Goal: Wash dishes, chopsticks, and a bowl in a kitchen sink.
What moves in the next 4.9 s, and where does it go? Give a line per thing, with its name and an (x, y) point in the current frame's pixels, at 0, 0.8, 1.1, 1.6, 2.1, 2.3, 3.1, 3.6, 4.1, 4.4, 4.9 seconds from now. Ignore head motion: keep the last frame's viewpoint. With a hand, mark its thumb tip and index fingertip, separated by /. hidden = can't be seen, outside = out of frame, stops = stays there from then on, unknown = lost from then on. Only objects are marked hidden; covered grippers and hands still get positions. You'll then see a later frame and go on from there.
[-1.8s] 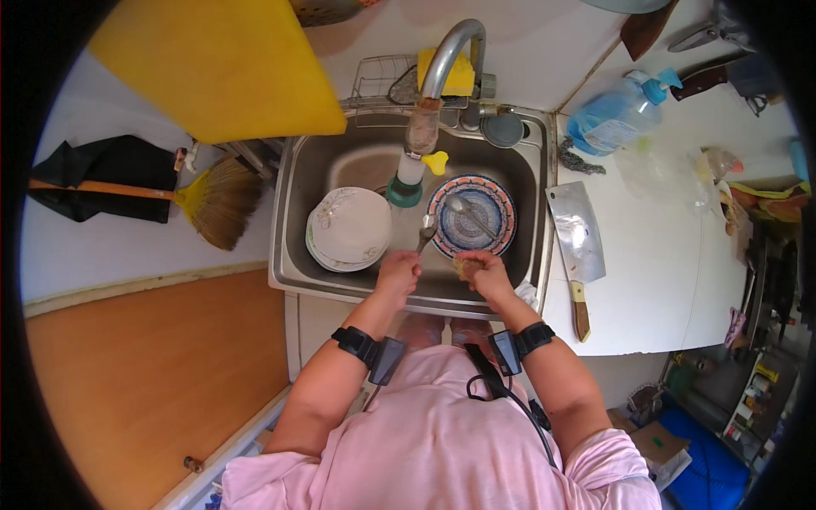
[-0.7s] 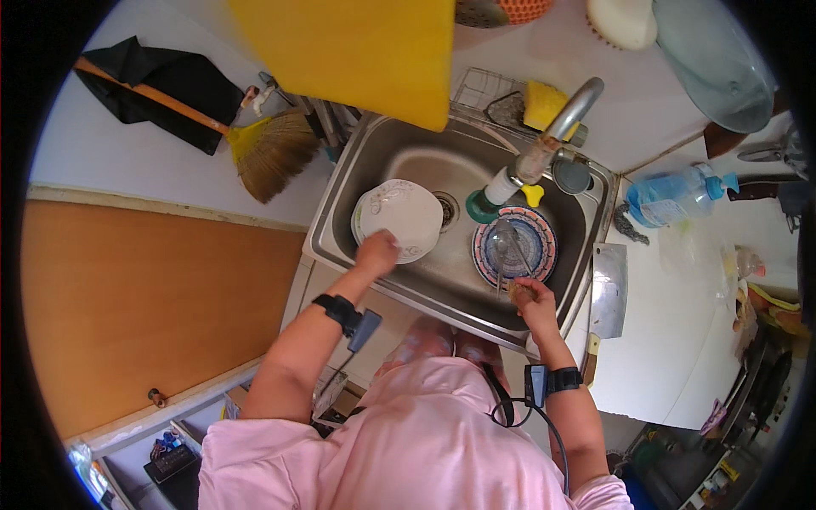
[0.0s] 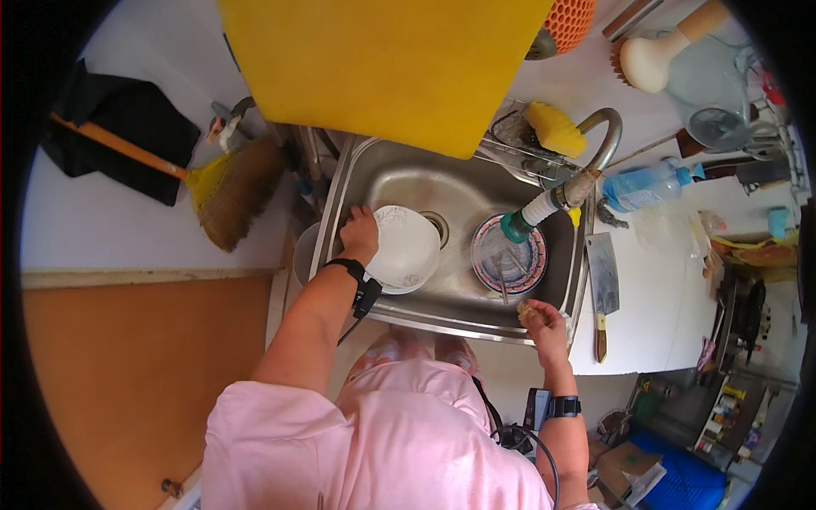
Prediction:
small yellowish scrubbing sponge: (525, 312) (508, 319) (514, 300) (449, 276) (470, 280) (478, 281) (458, 276) (443, 277) (473, 266) hidden hidden
white floral dish: (399, 246) (401, 239) (397, 229) (458, 245) (467, 253) (465, 254) (455, 248) (461, 251) (458, 252) (469, 270) (471, 269)
left hand: (366, 225)/(364, 215) (378, 222)/(381, 215) (372, 226)/(374, 206) (425, 254)/(423, 245) (426, 254)/(431, 252) (429, 244)/(432, 244) (429, 253)/(432, 246) (425, 257)/(414, 248) (421, 251)/(418, 240) (436, 262)/(432, 254) (438, 261)/(437, 254)
right hand: (531, 312)/(530, 304) (514, 319)/(512, 310) (519, 306)/(519, 294) (461, 298)/(450, 279) (456, 306)/(443, 285) (487, 299)/(477, 282) (474, 298)/(460, 280) (463, 304)/(447, 286) (483, 291)/(475, 267) (458, 280)/(449, 255) (451, 277)/(447, 246)

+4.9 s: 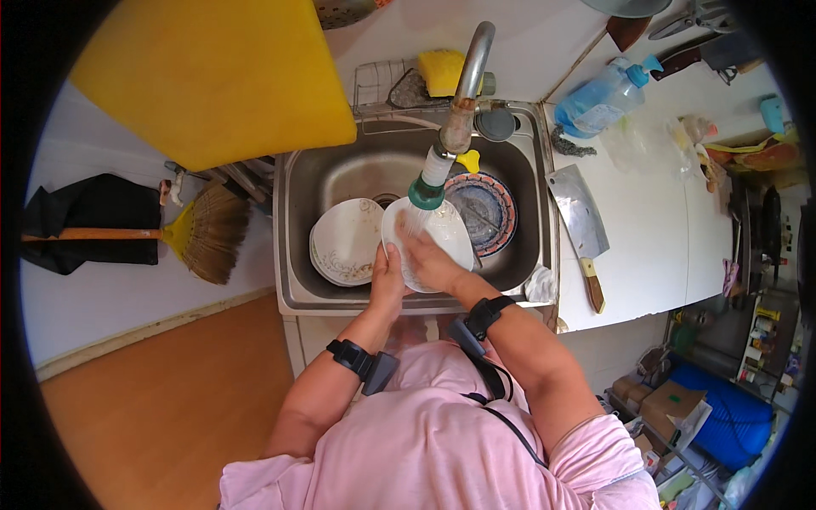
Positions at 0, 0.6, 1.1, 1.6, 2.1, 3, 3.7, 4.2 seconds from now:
white floral dish: (427, 244) (411, 228) (404, 228) (405, 227) (409, 251) (432, 236) (427, 232) (435, 241)
left hand: (390, 245)/(394, 236) (383, 240)/(376, 228) (373, 241)/(365, 230) (370, 236)/(364, 226) (376, 246)/(377, 234) (375, 244)/(400, 240) (383, 240)/(388, 234) (387, 247)/(396, 241)
right hand: (411, 256)/(398, 226) (414, 286)/(390, 260) (424, 285)/(400, 264) (433, 276)/(409, 261) (453, 234)/(437, 217) (392, 268)/(378, 236) (427, 248)/(418, 224) (414, 246)/(404, 218)

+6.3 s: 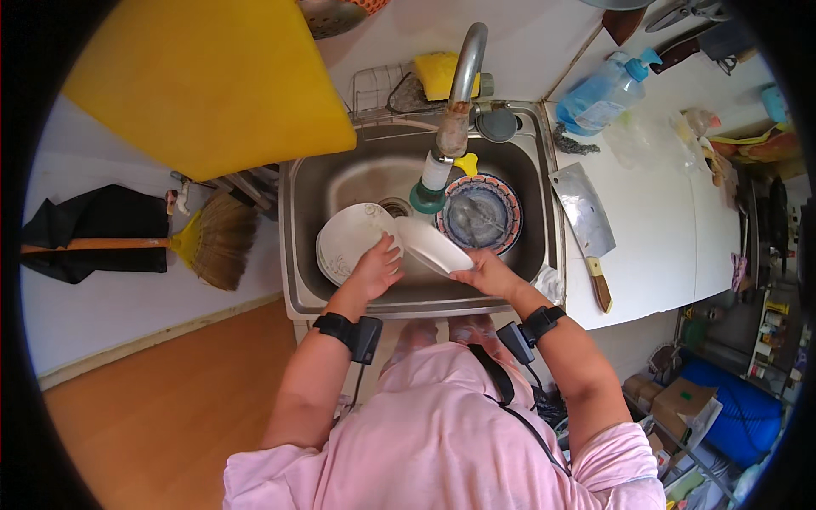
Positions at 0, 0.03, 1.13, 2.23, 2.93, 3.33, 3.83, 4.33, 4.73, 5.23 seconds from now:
small yellowish scrubbing sponge: hidden hidden (383, 237) hidden (450, 217) hidden hidden hidden (452, 228) (441, 231)
white floral dish: (433, 246) (435, 246) (427, 236) (412, 252) (410, 245) (420, 240) (424, 240) (418, 251) (402, 239) (404, 236)
left hand: (385, 232)/(394, 241) (388, 236)/(394, 243) (417, 261)/(408, 244) (412, 270)/(401, 249) (402, 245)/(399, 225) (412, 254)/(401, 231) (415, 258)/(407, 238) (410, 266)/(398, 243) (403, 258)/(383, 235) (390, 240)/(383, 227)
right hand: (453, 279)/(449, 267) (453, 278)/(450, 267) (407, 243)/(394, 228) (425, 221)/(420, 206) (452, 219)/(450, 210) (406, 244)/(392, 232) (414, 242)/(402, 228) (405, 242)/(393, 226) (452, 229)/(451, 221) (413, 257)/(402, 238)

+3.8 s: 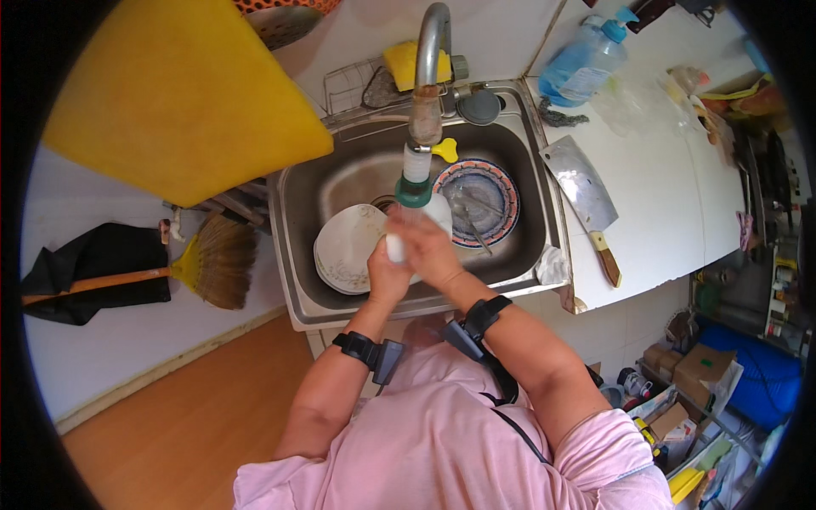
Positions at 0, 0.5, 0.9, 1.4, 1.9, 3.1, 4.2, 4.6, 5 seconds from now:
small yellowish scrubbing sponge: hidden hidden (448, 217) (437, 223) (424, 229) (384, 229) hidden hidden hidden
white floral dish: (420, 235) (415, 246) (397, 235) (399, 232) (405, 236) (413, 240) (409, 245) (409, 247) (419, 244)
left hand: (413, 254)/(402, 234) (409, 262)/(394, 241) (400, 255)/(378, 235) (385, 239)/(377, 227) (387, 239)/(383, 225) (409, 260)/(400, 243) (416, 261)/(405, 234) (414, 262)/(409, 240) (411, 265)/(403, 239)
right hand: (410, 238)/(395, 225) (400, 239)/(385, 224) (448, 219)/(446, 211) (411, 253)/(397, 235) (443, 239)/(426, 225) (402, 239)/(390, 227) (428, 212)/(425, 191) (421, 220)/(411, 198) (406, 237)/(396, 216)

